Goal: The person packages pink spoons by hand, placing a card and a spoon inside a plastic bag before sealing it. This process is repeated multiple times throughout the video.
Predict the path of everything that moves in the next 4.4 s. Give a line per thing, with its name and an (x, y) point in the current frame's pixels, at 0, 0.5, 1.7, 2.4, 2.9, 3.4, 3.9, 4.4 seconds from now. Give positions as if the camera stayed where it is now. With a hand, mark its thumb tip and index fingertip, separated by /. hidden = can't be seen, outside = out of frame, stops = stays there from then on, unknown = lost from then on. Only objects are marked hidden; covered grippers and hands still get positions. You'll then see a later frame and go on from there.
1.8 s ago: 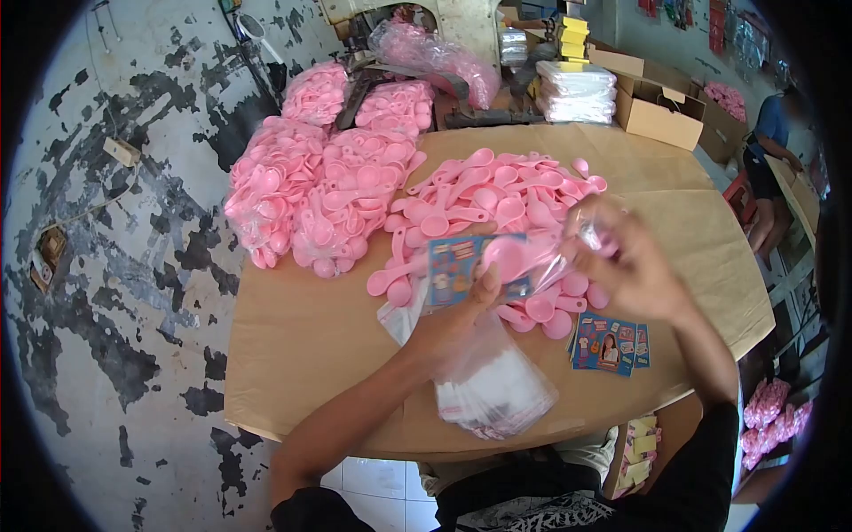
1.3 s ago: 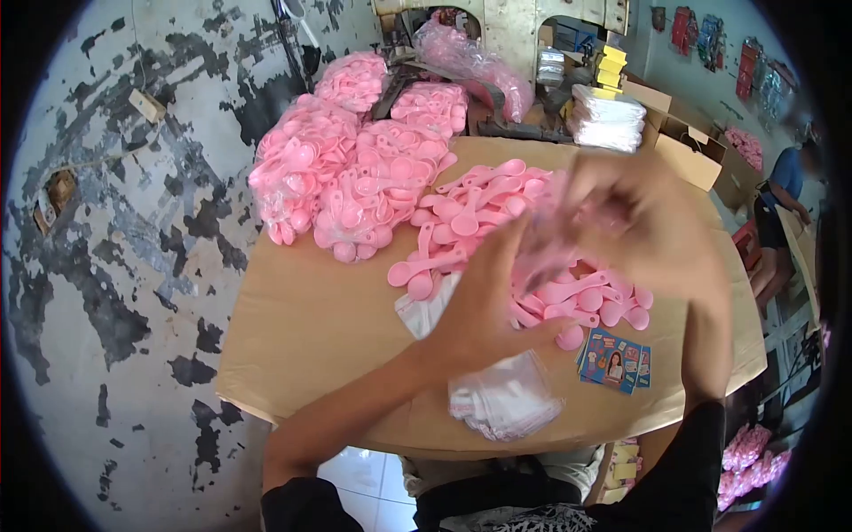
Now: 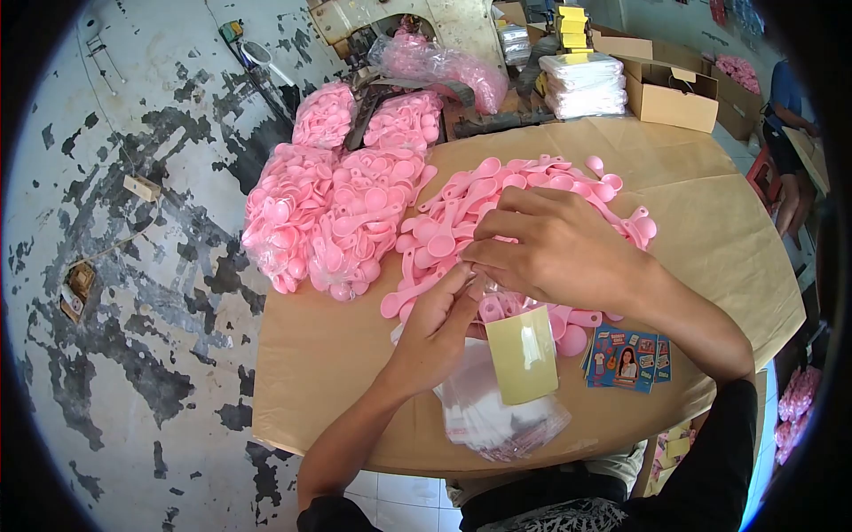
clear bag with card and pink spoon: (516, 339) (500, 363) (534, 335) (553, 342) (534, 346) (536, 347) (534, 354) (533, 355)
left hand: (479, 286)/(497, 262) (488, 305)/(498, 304) (499, 298)/(513, 278) (507, 294)/(524, 280) (507, 298)/(520, 278) (504, 309)/(522, 297) (492, 312)/(514, 313) (519, 330)/(523, 311)
right hand: (505, 268)/(498, 252) (521, 275)/(514, 260) (543, 332)/(534, 305) (560, 295)/(538, 283) (562, 294)/(544, 277) (576, 298)/(553, 295) (577, 303)/(560, 305) (581, 305)/(559, 304)

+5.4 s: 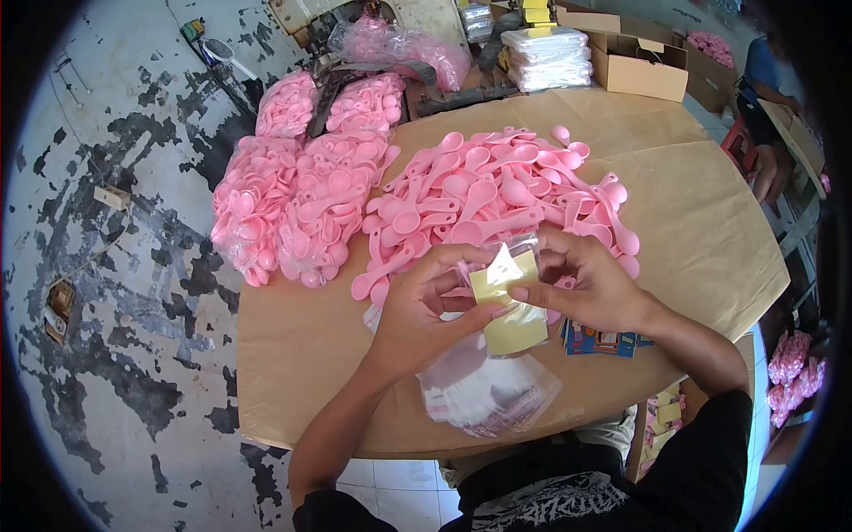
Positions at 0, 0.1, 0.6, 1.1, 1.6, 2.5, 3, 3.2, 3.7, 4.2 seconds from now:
clear bag with card and pink spoon: (509, 298) (519, 296) (699, 363) hidden hidden hidden hidden hidden hidden hidden
clear plastic bag: hidden hidden hidden (477, 366) (523, 312) (388, 248) (337, 252) (361, 255) (384, 261) (453, 280)
blue printed card with yellow back: hidden hidden (586, 343) (586, 343) (586, 343) (585, 276) (468, 245) (472, 250) (466, 271) (444, 277)
left hand: (499, 310)/(489, 257) (496, 302)/(486, 248) (431, 342)/(427, 325) (448, 384)/(449, 369) (456, 399)/(464, 363) (397, 247)/(410, 230) (393, 244)/(395, 226) (403, 247)/(405, 233) (415, 251)/(423, 235) (458, 276)/(456, 236)
right hand: (520, 296)/(516, 265) (525, 290)/(525, 264) (699, 356)/(692, 334) (529, 362)/(531, 344) (539, 295)/(526, 293) (589, 293)/(591, 278) (478, 259)/(464, 243) (483, 266)/(470, 249) (479, 279)/(473, 277) (477, 296)/(472, 294)

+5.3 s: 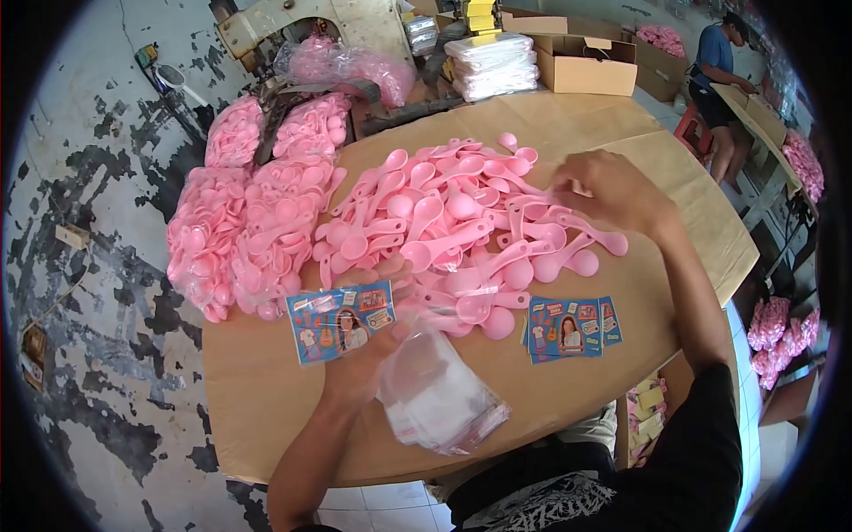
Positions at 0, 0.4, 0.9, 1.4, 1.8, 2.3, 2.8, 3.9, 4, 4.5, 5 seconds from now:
clear plastic bag: (386, 314) (363, 306) (345, 304) (394, 318) (417, 254) (405, 313) (430, 329) (465, 336) (457, 346) (426, 347) (419, 320)
blue printed card with yellow back: (342, 322) (328, 310) (308, 312) (337, 331) (372, 287) (418, 341) (435, 369) (466, 371) (457, 384) (424, 375) (427, 344)
pink plastic spoon: (592, 231) (559, 203) (512, 259) (442, 312) (404, 259) (413, 307) (424, 317) (453, 310) (450, 316) (423, 323) (412, 290)
left hand: (405, 328)/(370, 274) (380, 314)/(353, 262) (349, 303)/(335, 254) (395, 329)/(373, 254) (343, 330)/(366, 255) (452, 348)/(442, 299) (456, 364)/(467, 317) (410, 270)/(425, 250) (412, 269)/(426, 254) (394, 283)/(409, 252) (363, 254)/(397, 242)
right hand: (559, 198)/(561, 185) (579, 193)/(577, 188) (541, 225)/(536, 224) (483, 333)/(493, 271) (455, 219)/(463, 208) (351, 270)/(358, 224) (433, 245)/(398, 205) (439, 236)/(438, 209) (444, 252)/(444, 227) (417, 236)/(429, 216) (581, 109)/(572, 91)

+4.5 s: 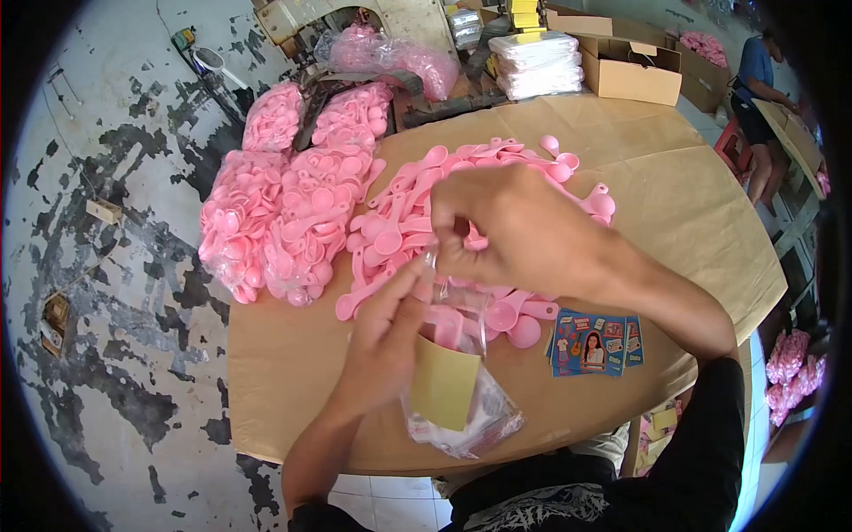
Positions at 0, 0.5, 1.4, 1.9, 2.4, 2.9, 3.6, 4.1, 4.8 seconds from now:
clear plastic bag: (449, 356) (446, 327) (465, 331) (474, 327) (476, 331) (474, 318) (666, 460) hidden hidden
blue printed card with yellow back: (443, 383) (451, 351) (463, 355) (475, 336) (475, 341) (473, 329) (666, 460) hidden hidden
pink plastic spoon: (449, 330) (442, 294) (468, 301) (472, 286) (476, 289) (463, 278) hidden hidden hidden
clear plastic bag: hidden hidden hidden hidden hidden hidden hidden (435, 381) (500, 322)
left hand: (424, 287)/(442, 256) (396, 255)/(431, 244) (435, 274)/(456, 248) (441, 288)/(462, 271) (432, 299)/(455, 303) (459, 301)/(430, 302) (401, 421)/(418, 397) (406, 425)/(437, 407) (481, 303)/(508, 275)
right hand: (451, 243)/(465, 225) (625, 118)/(617, 98) (489, 299)/(470, 283) (518, 278)/(488, 274) (534, 287)/(506, 301) (537, 256)/(517, 242) (678, 349)/(673, 332) (479, 383)/(505, 379) (580, 352)/(567, 334)

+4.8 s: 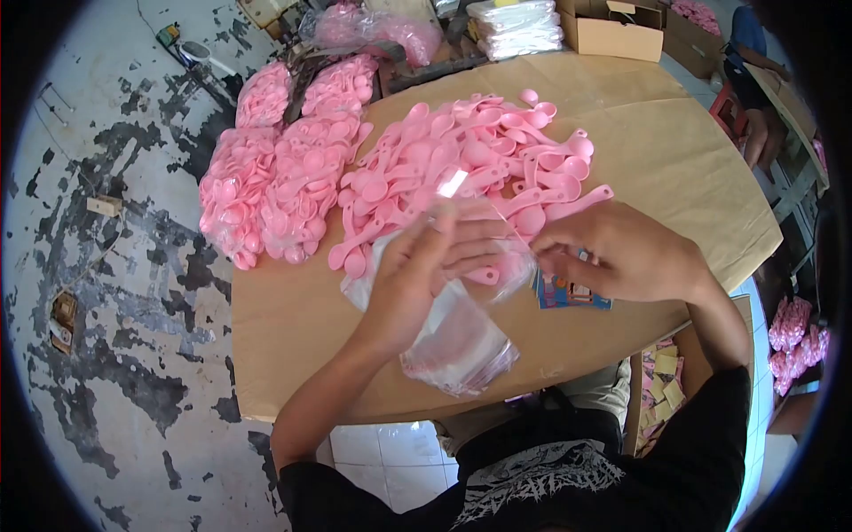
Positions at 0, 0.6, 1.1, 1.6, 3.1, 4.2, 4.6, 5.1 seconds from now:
clear plastic bag: (473, 239) (400, 224) (388, 216) (370, 236) (431, 234) (380, 208) (401, 227) (517, 155)
blue printed card with yellow back: (572, 282) (515, 203) (454, 225) (441, 215) (413, 243) (338, 225) (371, 239) (495, 176)
pink plastic spoon: hidden hidden hidden hidden hidden (500, 168) (450, 218) (525, 141)
left hand: (450, 217)/(479, 198) (399, 212)/(403, 195) (408, 220)/(407, 191) (376, 200)/(386, 181) (433, 242)/(414, 198) (380, 218)/(357, 175) (424, 242)/(406, 197) (348, 207)/(370, 163)
right hand: (557, 270)/(543, 253) (533, 202)/(536, 203) (460, 219)/(453, 217) (455, 210)/(450, 211) (440, 232)/(443, 234) (508, 171)/(501, 170) (485, 223)/(457, 203) (584, 93)/(563, 88)

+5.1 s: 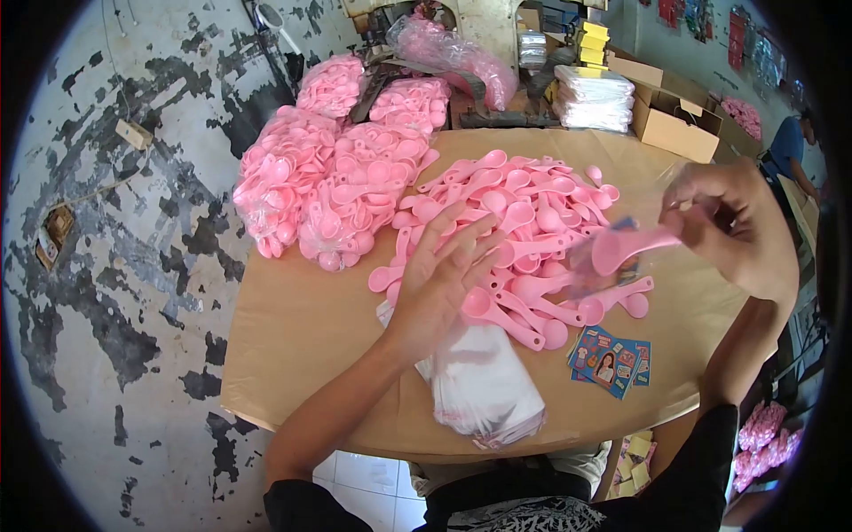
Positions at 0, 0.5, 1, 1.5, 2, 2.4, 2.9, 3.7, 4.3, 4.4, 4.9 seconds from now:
clear plastic bag: (628, 250) (536, 265) (540, 314) (534, 318) (529, 332) (539, 323) (535, 335) (510, 280) (499, 291) (503, 291) (507, 292)
blue printed card with yellow back: (602, 261) (518, 304) (531, 348) (528, 344) (524, 357) (530, 362) (528, 365) (508, 314) (499, 315) (502, 318) (507, 305)
pink plastic spoon: (639, 241) (528, 258) (536, 302) (532, 307) (532, 323) (537, 326) (538, 329) (508, 265) (496, 260) (498, 262) (508, 256)
left hand: (458, 246)/(469, 202) (540, 325)/(553, 285) (523, 309)/(533, 279) (499, 276)/(514, 249) (502, 291)/(501, 248) (511, 299)/(514, 246) (515, 303)/(513, 244) (481, 248)/(498, 236) (468, 245)/(486, 227) (468, 252)/(491, 234) (481, 258)/(494, 241)
right hand: (695, 217)/(684, 209) (575, 199)/(569, 170) (548, 239)/(530, 214) (527, 254)/(526, 229) (543, 264)/(538, 235) (602, 189)/(601, 173) (553, 271)/(556, 246) (660, 158)/(650, 141) (513, 275)/(497, 248) (514, 269)/(498, 247) (535, 254)/(519, 240)

